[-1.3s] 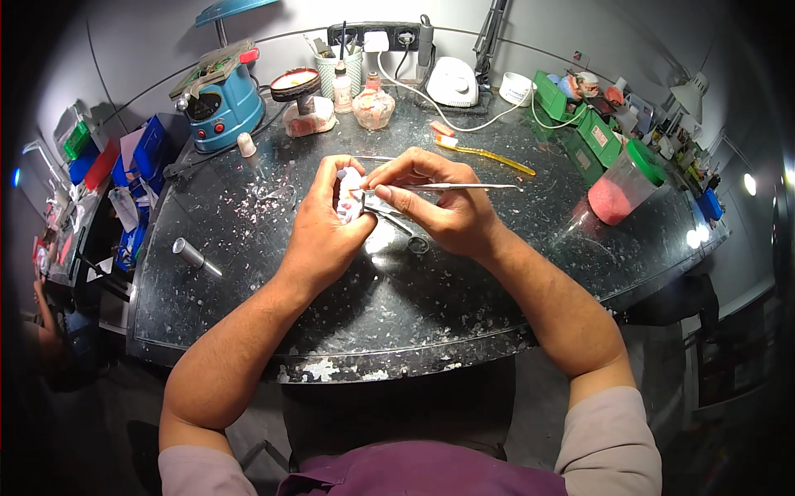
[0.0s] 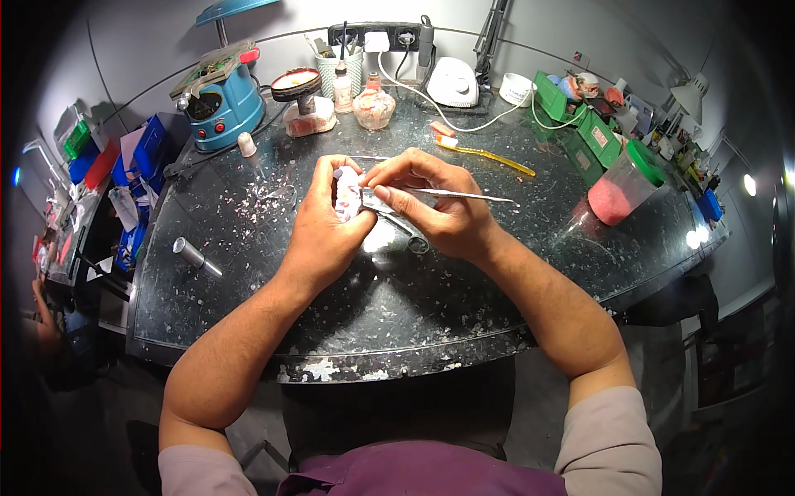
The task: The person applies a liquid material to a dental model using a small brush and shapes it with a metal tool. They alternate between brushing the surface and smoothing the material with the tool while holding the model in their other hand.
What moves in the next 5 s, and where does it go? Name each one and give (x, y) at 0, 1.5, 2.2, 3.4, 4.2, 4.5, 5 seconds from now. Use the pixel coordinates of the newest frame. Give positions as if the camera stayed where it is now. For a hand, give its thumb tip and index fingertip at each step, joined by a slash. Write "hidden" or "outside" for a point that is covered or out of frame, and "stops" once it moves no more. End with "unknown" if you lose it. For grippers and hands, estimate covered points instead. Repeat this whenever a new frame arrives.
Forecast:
metal wax carver: (437, 192) (434, 204) (433, 200) (435, 199) (441, 197) (469, 195) (407, 224)
left hand: (374, 206)/(359, 172) (366, 195)/(339, 163) (372, 193)/(344, 165) (373, 194)/(345, 163) (374, 195)/(348, 164) (366, 206)/(344, 161) (368, 202)/(337, 150)
right hand: (383, 193)/(378, 184) (372, 205)/(366, 190) (373, 202)/(368, 190) (376, 203)/(369, 190) (378, 196)/(373, 186) (394, 204)/(365, 171) (414, 201)/(356, 196)

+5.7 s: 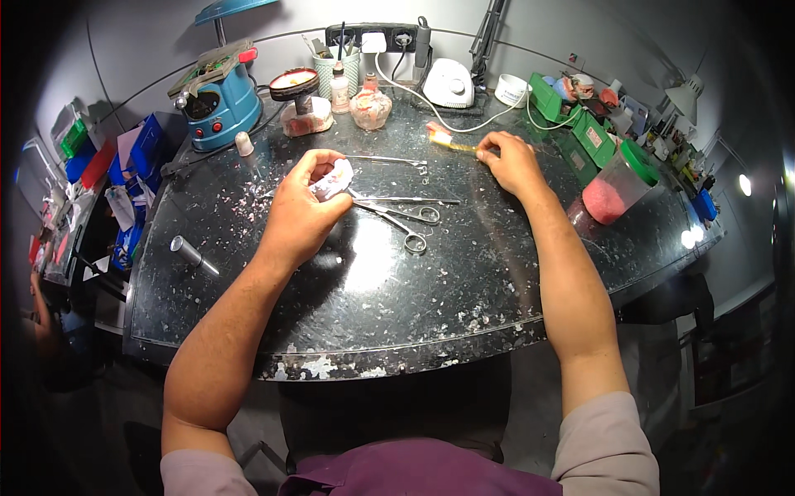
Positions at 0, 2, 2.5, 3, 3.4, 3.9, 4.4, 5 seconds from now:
dental model with pink wax: (333, 181) (356, 201) (353, 194) (345, 192) (339, 181) (330, 174) (330, 181) (350, 183)
yellow toothbrush: (475, 150) (384, 185) (425, 145) (400, 158) (440, 134) (438, 138) (439, 138) (385, 194)
left hand: (342, 196)/(343, 161) (361, 222)/(377, 179) (363, 216)/(375, 169) (358, 210)/(353, 162) (352, 207)/(349, 148) (360, 190)/(323, 144) (351, 168)/(329, 162) (319, 152)/(351, 158)
right hand: (478, 148)/(478, 141) (413, 155)/(407, 158) (427, 147)/(430, 145) (415, 153)/(416, 151) (448, 131)/(452, 132) (443, 137)/(449, 139) (445, 138)/(450, 139) (397, 184)/(402, 177)

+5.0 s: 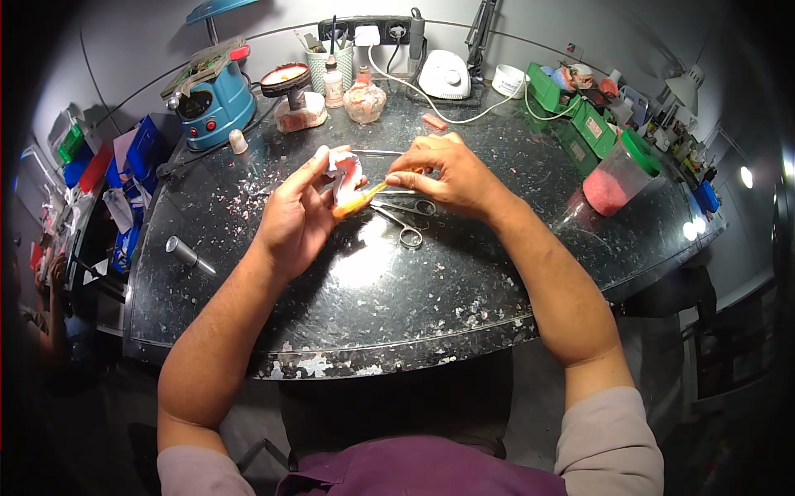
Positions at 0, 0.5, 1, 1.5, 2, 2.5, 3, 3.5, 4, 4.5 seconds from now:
dental model with pink wax: (347, 177) (349, 180) (344, 189) (339, 200) (334, 200) (339, 200) (335, 183) (340, 165) (334, 161) (331, 180)
yellow toothbrush: (383, 187) (418, 150) (421, 148) (395, 155) (405, 152) (401, 156) (405, 168) (397, 159) (388, 185) (376, 181)
left hand: (314, 146)/(347, 152) (322, 143)/(356, 163) (315, 140)/(358, 177) (326, 149)/(355, 183) (334, 151)/(352, 198) (338, 154)/(357, 201) (320, 143)/(351, 164) (317, 144)/(340, 125) (301, 144)/(337, 137) (299, 159)/(340, 167)
right hand: (395, 177)/(399, 170) (418, 153)/(422, 152) (423, 147)/(426, 145) (402, 156)/(406, 153) (413, 155)/(418, 150) (408, 150)/(413, 145) (411, 163)/(417, 155) (407, 160)/(405, 161) (401, 175)/(396, 177) (387, 175)/(393, 170)

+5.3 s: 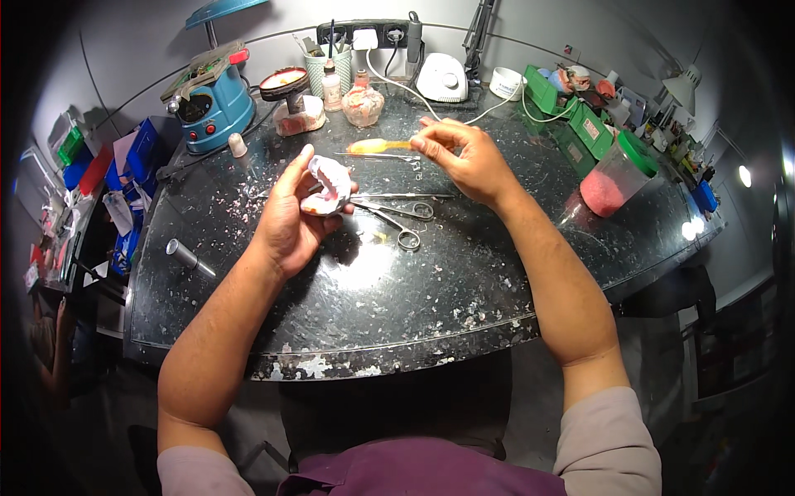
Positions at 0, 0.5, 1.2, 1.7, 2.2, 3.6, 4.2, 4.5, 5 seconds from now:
dental model with pink wax: (327, 186) (328, 209) (337, 189) (319, 178) (319, 176) (346, 208) stops
yellow toothbrush: (404, 145) (369, 200) (449, 140) (447, 148) stops
metal sculpting tool with small rounded tip: (379, 156) (379, 156) (379, 156) (379, 156) (379, 156) (423, 99) (401, 181) (391, 191) (385, 201)
left hand: (302, 143)/(337, 164) (331, 160)/(349, 199) (310, 158)/(344, 168) (289, 158)/(334, 160) (295, 147)/(339, 171) (326, 165)/(371, 197) (321, 161)/(360, 196) stops
right hand: (410, 144)/(412, 145) (387, 181)/(387, 179) (453, 138)/(457, 143) (427, 162)/(429, 154) (428, 165)/(429, 159) (442, 116)/(425, 106) (368, 188)/(360, 174) (364, 195)/(365, 184) (361, 200)/(362, 189)

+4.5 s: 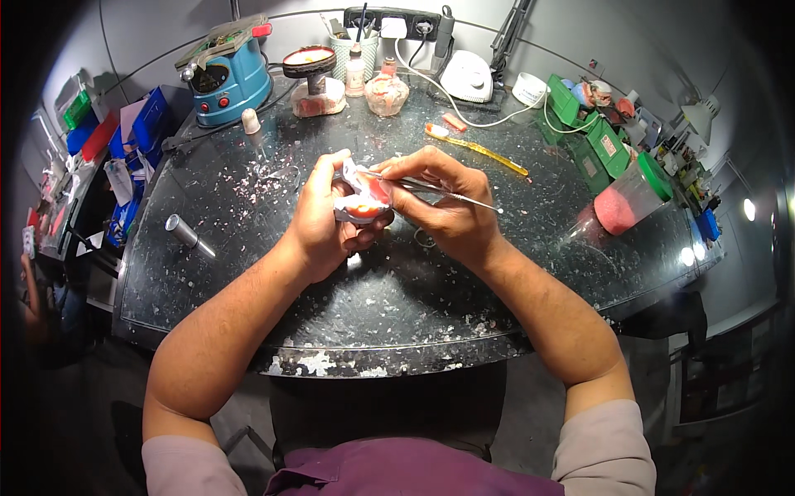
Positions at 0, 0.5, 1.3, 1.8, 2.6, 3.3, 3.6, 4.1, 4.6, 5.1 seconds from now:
metal sculpting tool with small rounded tip: (435, 188) (427, 197) (429, 202) (433, 204) (434, 211) (436, 216) (435, 218) (437, 219) (437, 218) (438, 212)
left hand: (344, 148)/(381, 191) (343, 149)/(383, 190) (340, 148)/(379, 184) (341, 148)/(378, 183) (335, 146)/(376, 176) (329, 142)/(376, 173) (328, 142)/(370, 172) (323, 138)/(363, 168) (315, 137)/(363, 160) (329, 141)/(364, 148)
right hand: (388, 187)/(390, 176) (384, 192)/(387, 180) (386, 198)/(391, 186) (390, 199)/(392, 187) (392, 204)/(397, 193) (395, 204)/(386, 189) (396, 207)/(391, 195) (398, 208)/(398, 200) (399, 204)/(400, 195) (400, 195)/(404, 187)

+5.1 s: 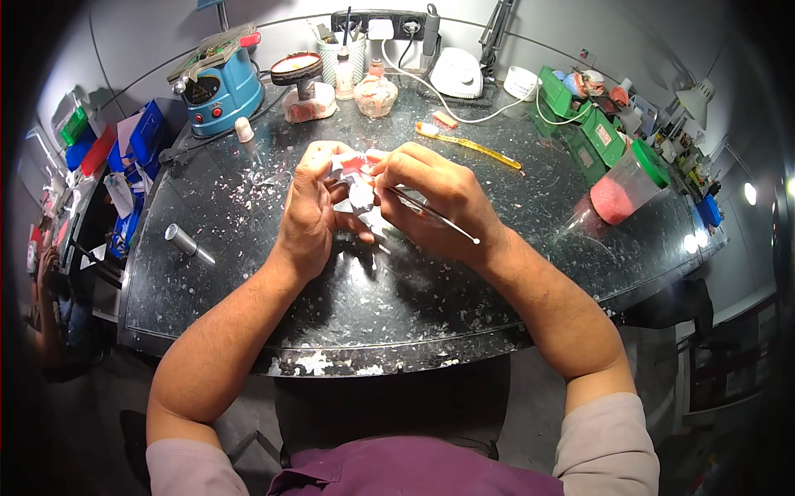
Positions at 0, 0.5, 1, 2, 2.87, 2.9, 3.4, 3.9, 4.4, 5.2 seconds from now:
left hand: (316, 145)/(352, 150) (318, 154)/(348, 146) (326, 171)/(350, 149) stops
right hand: (389, 194)/(392, 186) (381, 192)/(385, 175) (380, 196)/(386, 181) (378, 199)/(386, 183) (378, 201)/(386, 186) (378, 201)/(386, 186) (378, 200)/(385, 182) (379, 199)/(382, 179) (378, 204)/(383, 185) (379, 208)/(382, 186)

